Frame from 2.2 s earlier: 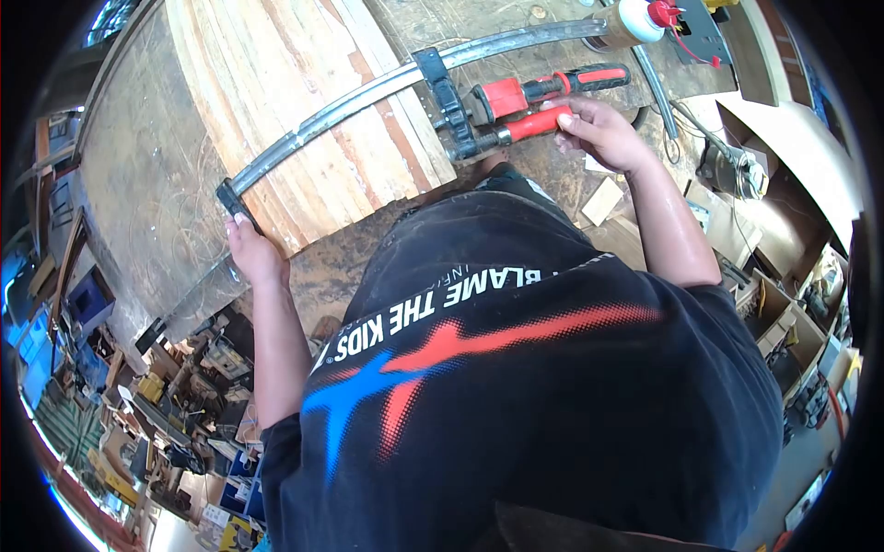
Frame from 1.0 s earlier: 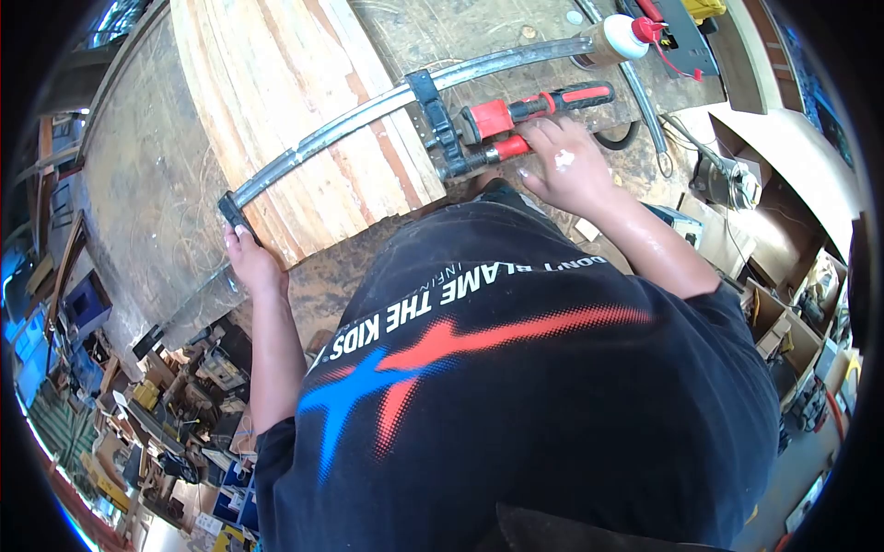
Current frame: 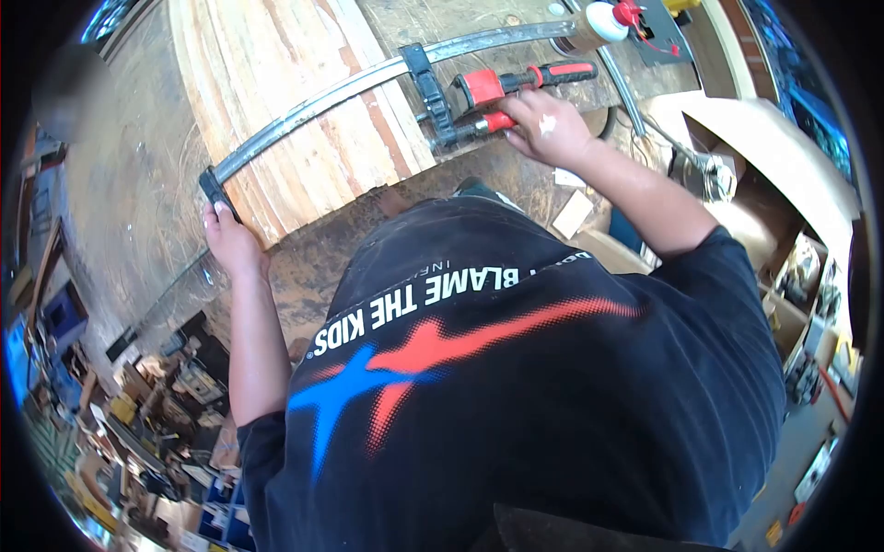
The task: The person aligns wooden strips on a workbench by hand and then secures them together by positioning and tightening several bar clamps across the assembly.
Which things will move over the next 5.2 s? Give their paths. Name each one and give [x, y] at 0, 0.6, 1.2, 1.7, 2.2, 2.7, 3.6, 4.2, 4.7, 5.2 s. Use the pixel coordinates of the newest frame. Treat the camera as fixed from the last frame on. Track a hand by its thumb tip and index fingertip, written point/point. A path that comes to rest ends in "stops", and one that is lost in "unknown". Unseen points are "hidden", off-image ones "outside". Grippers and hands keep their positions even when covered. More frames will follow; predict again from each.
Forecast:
steel F-clamp with red handle: [384, 72] [367, 71] [366, 72] [358, 76] [377, 74] stops
steel F-clamp with red handle: [608, 62] [608, 62] [608, 62] [608, 62] [608, 62] [608, 62] [627, 11] outside outside [42, 387]
left hand: [218, 203]/[219, 192] [212, 235]/[208, 232] [235, 236]/[253, 226] [236, 237]/[254, 227] [241, 237]/[263, 223] [252, 232]/[266, 225] [248, 247]/[265, 241] [319, 336]/[319, 346] [321, 374]/[321, 371] [179, 461]/[158, 465]
right hand: [510, 127]/[509, 109] [521, 131]/[513, 105] [529, 123]/[519, 100] [523, 92]/[519, 106] [511, 98]/[496, 100] [525, 78]/[511, 90] [634, 108]/[657, 101] [658, 55]/[670, 54] unknown

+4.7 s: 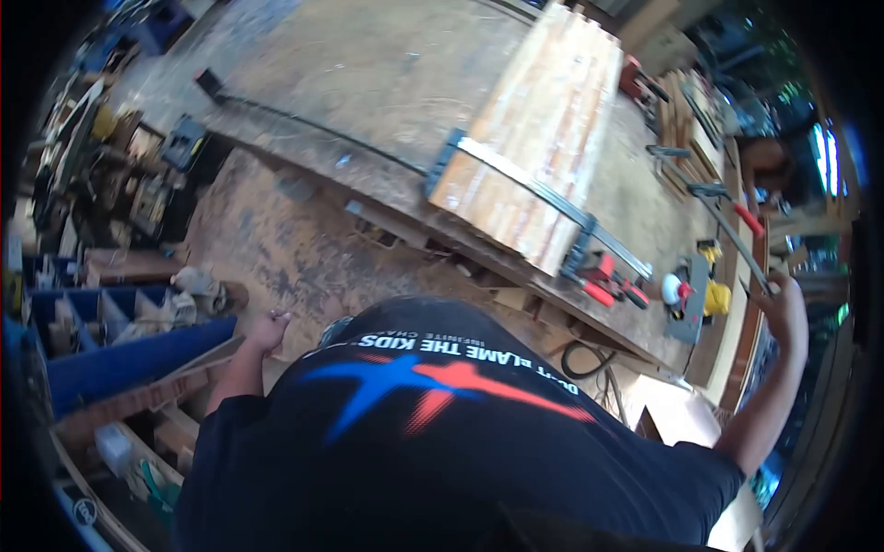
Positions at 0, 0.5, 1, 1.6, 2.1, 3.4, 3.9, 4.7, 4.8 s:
steel F-clamp with red handle: [711, 210] outside [136, 126] hidden hidden outside outside outside outside
left hand: [288, 317]/[283, 316] [145, 185]/[130, 156] [114, 169]/[112, 160] [129, 152]/[131, 155] [154, 67]/[154, 71] outside outside [639, 10]/[626, 15] [615, 12]/[611, 15]

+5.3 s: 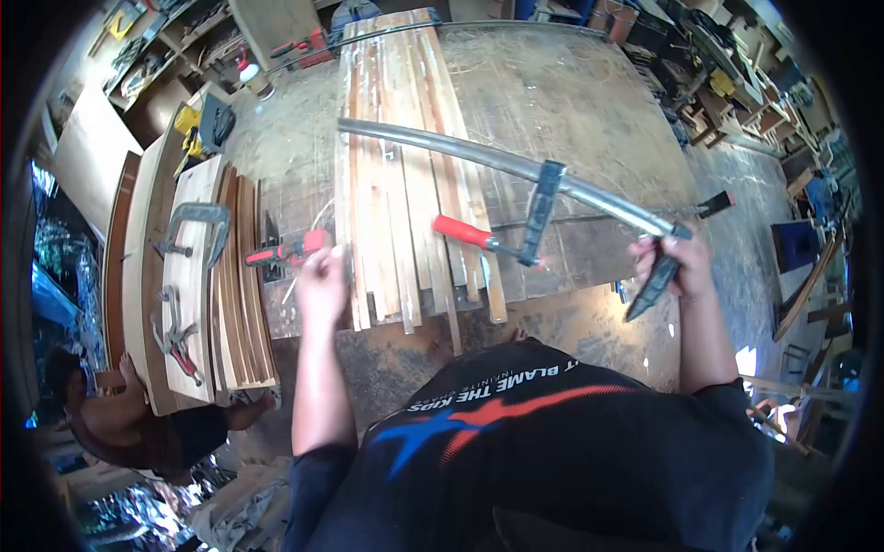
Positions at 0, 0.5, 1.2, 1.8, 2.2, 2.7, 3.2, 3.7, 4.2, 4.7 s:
steel F-clamp with red handle: [539, 172] [669, 200] [608, 145] [608, 145] [608, 145] [608, 145] [613, 153] [632, 131] [619, 162] [607, 300]
bundle of glued wooden strips: [407, 159] [407, 159] [407, 159] [424, 148] [450, 146] [467, 161] [471, 170] stops
left hand: [341, 254]/[338, 254] [352, 272]/[340, 285] [338, 269]/[339, 286] [372, 242]/[377, 243] [422, 236]/[421, 239] [419, 238]/[418, 240] [407, 265]/[402, 262] [423, 293]/[405, 275] [620, 265]/[621, 206] [583, 308]/[555, 295]
right hand: [666, 238]/[646, 239] [749, 254]/[731, 263] [577, 190]/[584, 163] [489, 152]/[485, 169] [516, 142]/[508, 159] [514, 143]/[506, 157] [590, 156]/[604, 140] [630, 148]/[640, 138] [616, 194]/[594, 118] [603, 286]/[591, 273]

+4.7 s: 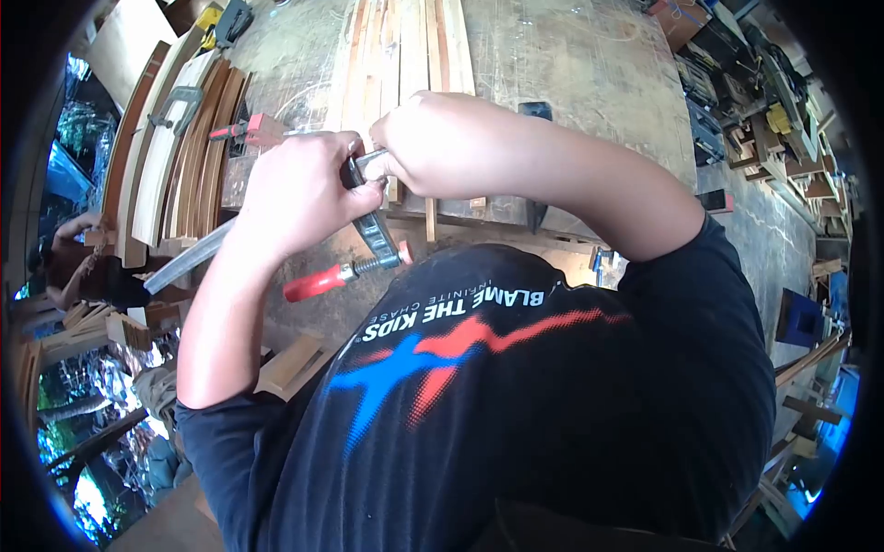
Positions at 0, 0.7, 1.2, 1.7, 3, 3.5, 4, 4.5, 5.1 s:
steel F-clamp with red handle: [366, 168] [367, 163] [347, 95] [359, 94] [359, 94] [375, 92] [361, 85] [330, 95] [348, 101]
left hand: [370, 185]/[345, 165] [326, 197]/[311, 169] [294, 117]/[288, 100] [317, 109]/[315, 97] [316, 122]/[314, 131] [322, 122]/[313, 126] [320, 115]/[316, 122] [289, 136]/[296, 133] [306, 135]/[309, 130]
right hand: [400, 166]/[400, 154] [429, 124]/[440, 117] [427, 80]/[448, 83] [415, 85]/[426, 70] [502, 96]/[500, 107] [500, 100]/[498, 102] [491, 86]/[493, 94] [492, 77]/[492, 84] [497, 97]/[496, 104]

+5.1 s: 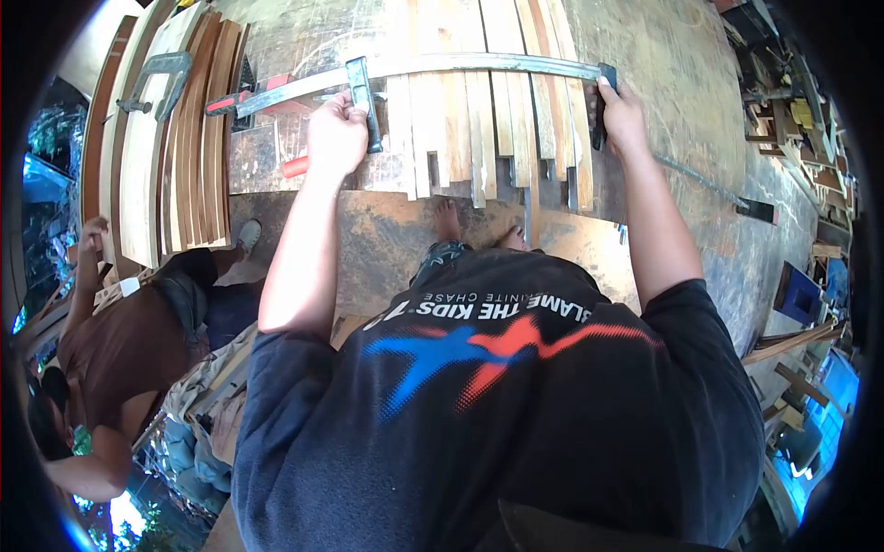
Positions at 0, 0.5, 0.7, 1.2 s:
steel F-clamp with red handle: [425, 62] [430, 71] [449, 59] [443, 85]
left hand: [359, 105]/[360, 96] [363, 111]/[363, 100] [363, 102]/[365, 92] [375, 124]/[381, 113]

